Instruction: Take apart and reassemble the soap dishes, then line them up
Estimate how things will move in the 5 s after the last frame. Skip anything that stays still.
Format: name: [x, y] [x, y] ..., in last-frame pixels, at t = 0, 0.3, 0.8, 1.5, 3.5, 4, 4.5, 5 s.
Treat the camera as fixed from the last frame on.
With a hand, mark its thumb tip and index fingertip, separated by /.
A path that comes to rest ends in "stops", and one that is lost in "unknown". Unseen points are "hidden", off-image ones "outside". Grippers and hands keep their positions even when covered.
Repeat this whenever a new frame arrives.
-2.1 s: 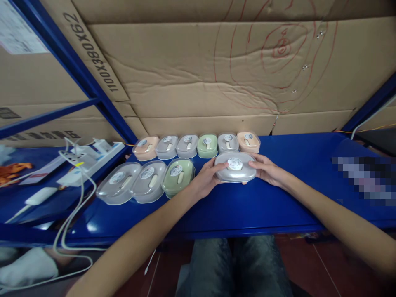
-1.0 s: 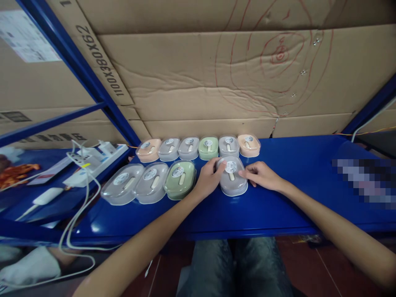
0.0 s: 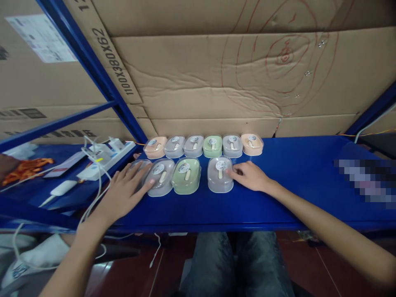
gray soap dish with clear lid: [220, 174] [214, 174] [213, 167] [294, 173] hidden [334, 141] [332, 139] [337, 141]
green soap dish with clear lid: [186, 176] [186, 176] [185, 175] [270, 180] [317, 141] stops
gray soap dish with clear lid: [161, 177] [161, 177] [162, 175] [244, 181] [297, 142] stops
gray soap dish with clear lid: [137, 172] [140, 171] [139, 171] [214, 181] [272, 142] [271, 142] [271, 142] [274, 142]
left hand: [150, 180]/[152, 166] [154, 180]/[155, 165] [155, 187]/[157, 166] [242, 199]/[237, 172] [297, 150]/[291, 135] [297, 153]/[292, 136] [304, 154]/[297, 135] [254, 162]/[255, 143]
right hand: [225, 171]/[240, 180] [217, 171]/[232, 181] [188, 198]/[192, 166] [279, 199]/[270, 177] unknown

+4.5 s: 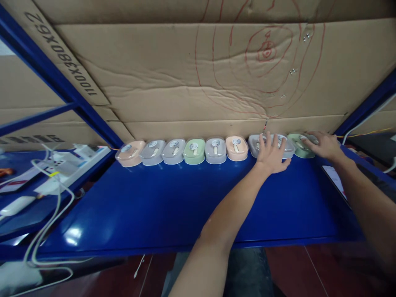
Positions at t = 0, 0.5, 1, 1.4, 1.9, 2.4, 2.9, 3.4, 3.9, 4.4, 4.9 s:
peach slotted soap tray: [237, 148] [237, 148] [237, 148] [232, 148] [240, 152] [236, 179] [224, 187] [223, 183] [219, 183] [214, 182] [217, 169]
white soap dish base: hidden hidden hidden hidden hidden hidden [219, 191] [218, 186] [215, 186] [214, 186] [212, 186]
clear lid with sticker: [236, 143] [236, 143] [236, 143] [232, 142] [240, 148] [235, 171] [225, 174] [236, 152] [234, 154] [231, 158] [231, 158]
left hand: [290, 159]/[284, 138] [236, 170]/[238, 149] [214, 173]/[215, 153] [209, 170]/[208, 151] [208, 169]/[205, 149] [215, 178]/[215, 160] [222, 207]/[217, 153] [222, 202]/[222, 172] [214, 204]/[219, 169] [212, 201]/[213, 171] [211, 199]/[212, 166]
right hand: [304, 138]/[306, 134] [244, 154]/[246, 134] [217, 163]/[221, 143] [218, 163]/[223, 143] [232, 159]/[235, 146] [234, 192]/[221, 162] [231, 193]/[214, 167] [229, 156]/[236, 144] [228, 154]/[234, 143] [211, 200]/[202, 165] [214, 183]/[208, 159]

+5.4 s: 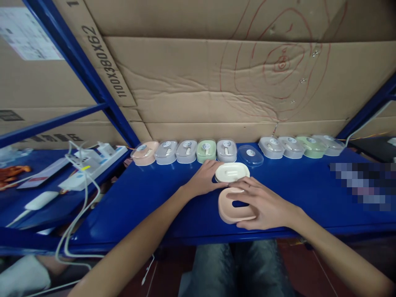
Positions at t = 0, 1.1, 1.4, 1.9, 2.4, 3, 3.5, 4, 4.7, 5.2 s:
peach slotted soap tray: [236, 205] [236, 197] stops
gray soap dish: [226, 151] [225, 150] [225, 150] [242, 149] [228, 167] [223, 162] [219, 158] [220, 160] [219, 160] [215, 155]
clear lid with sticker: [226, 145] [225, 145] [225, 145] [244, 144] [227, 159] [254, 137] [250, 150] [250, 150] [250, 149] [242, 149]
left hand: [231, 185]/[229, 167] [225, 182]/[226, 166] [226, 182]/[227, 167] [220, 170]/[222, 157] [225, 171]/[221, 149] [221, 167]/[214, 144] [218, 161]/[210, 143] [219, 163]/[211, 144] [220, 163]/[213, 147] [215, 156]/[208, 146]
right hand: [238, 228]/[225, 200] [220, 155]/[229, 138] [220, 157]/[228, 143] [249, 155]/[242, 140] [235, 175]/[223, 155] [249, 144]/[254, 134] [244, 155]/[253, 145] [244, 156]/[253, 146] [246, 154]/[254, 144] [239, 156]/[242, 143]

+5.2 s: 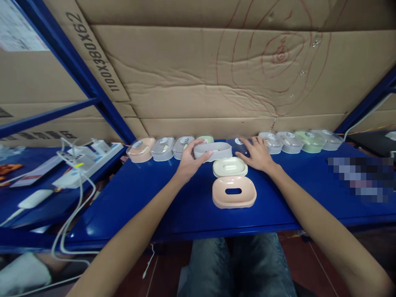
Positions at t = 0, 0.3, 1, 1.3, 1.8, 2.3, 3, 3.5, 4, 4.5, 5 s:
peach slotted soap tray: [234, 191] [234, 191] [234, 191] [234, 191] [236, 191] [221, 179] [229, 157] [228, 155] [236, 154] [233, 159] [230, 163]
white soap dish base: [230, 167] [230, 167] [230, 167] [230, 167] [230, 166] [234, 164] [236, 167] [235, 166] [237, 155] [234, 160] [231, 164]
gray soap dish: [212, 151] [210, 149] [172, 176] [177, 175] stops
clear lid with sticker: [240, 144] [237, 146] [231, 145] stops
left hand: [212, 152]/[206, 142] [210, 149]/[203, 139] [173, 185]/[164, 161] [175, 186]/[170, 162] [226, 209]/[231, 187] [216, 198]/[214, 179] [226, 170]/[221, 149] [228, 173]/[219, 146] [228, 147]/[232, 146] [227, 161]/[227, 153] [225, 164]/[225, 157]
right hand: [237, 152]/[240, 138] [236, 155]/[237, 142] [237, 150]/[237, 139] [241, 154]/[236, 150] [241, 174]/[239, 170] [239, 178]/[240, 169] [242, 168]/[237, 145] [247, 155]/[237, 147] [244, 154]/[243, 148] [239, 161]/[238, 151] [246, 158]/[249, 147]

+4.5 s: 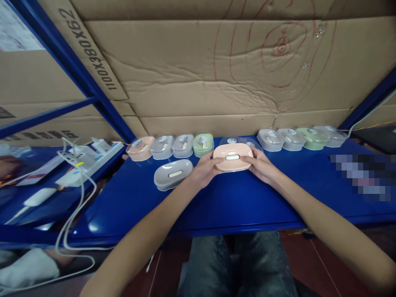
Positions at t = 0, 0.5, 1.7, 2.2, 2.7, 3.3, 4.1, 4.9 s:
peach slotted soap tray: [233, 157] [230, 161] [231, 163] [232, 166] [232, 167] [231, 165] [233, 164] [238, 154]
white soap dish base: [233, 158] [230, 162] [231, 164] [231, 166] [232, 167] hidden hidden hidden
clear lid with sticker: [249, 144] [251, 148] [232, 156] [233, 160] [233, 160] [231, 158] [234, 161] [239, 149]
left hand: [226, 159]/[227, 151] [224, 162]/[225, 155] [216, 146]/[229, 151] [224, 151]/[229, 152] [226, 156]/[231, 153] [227, 155]/[229, 152] [229, 155]/[228, 151] [216, 141]/[227, 149]
right hand: [238, 159]/[238, 149] [246, 155]/[249, 144] [239, 169]/[233, 152] [238, 174]/[231, 156] [241, 173]/[231, 156] [239, 161]/[233, 146] [239, 152]/[237, 158] [237, 168]/[237, 142]

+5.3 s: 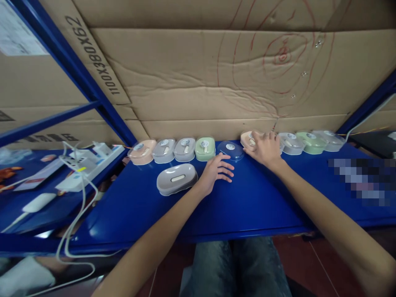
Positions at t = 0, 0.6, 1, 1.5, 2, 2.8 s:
gray soap dish: [177, 179] [177, 179] [177, 179] [177, 179] [177, 179] [189, 176]
clear lid with sticker: [230, 149] [230, 149] [230, 149] [228, 153] [228, 161] [231, 164]
left hand: [225, 150]/[231, 158] [227, 151]/[230, 159] [227, 154]/[227, 161] [217, 147]/[218, 153] [201, 155]/[199, 149] [192, 190]/[191, 170]
right hand: [244, 147]/[254, 135] [244, 150]/[252, 141] [234, 157]/[233, 142] [226, 167]/[224, 162] [227, 171]/[224, 156] [229, 173]/[227, 158]

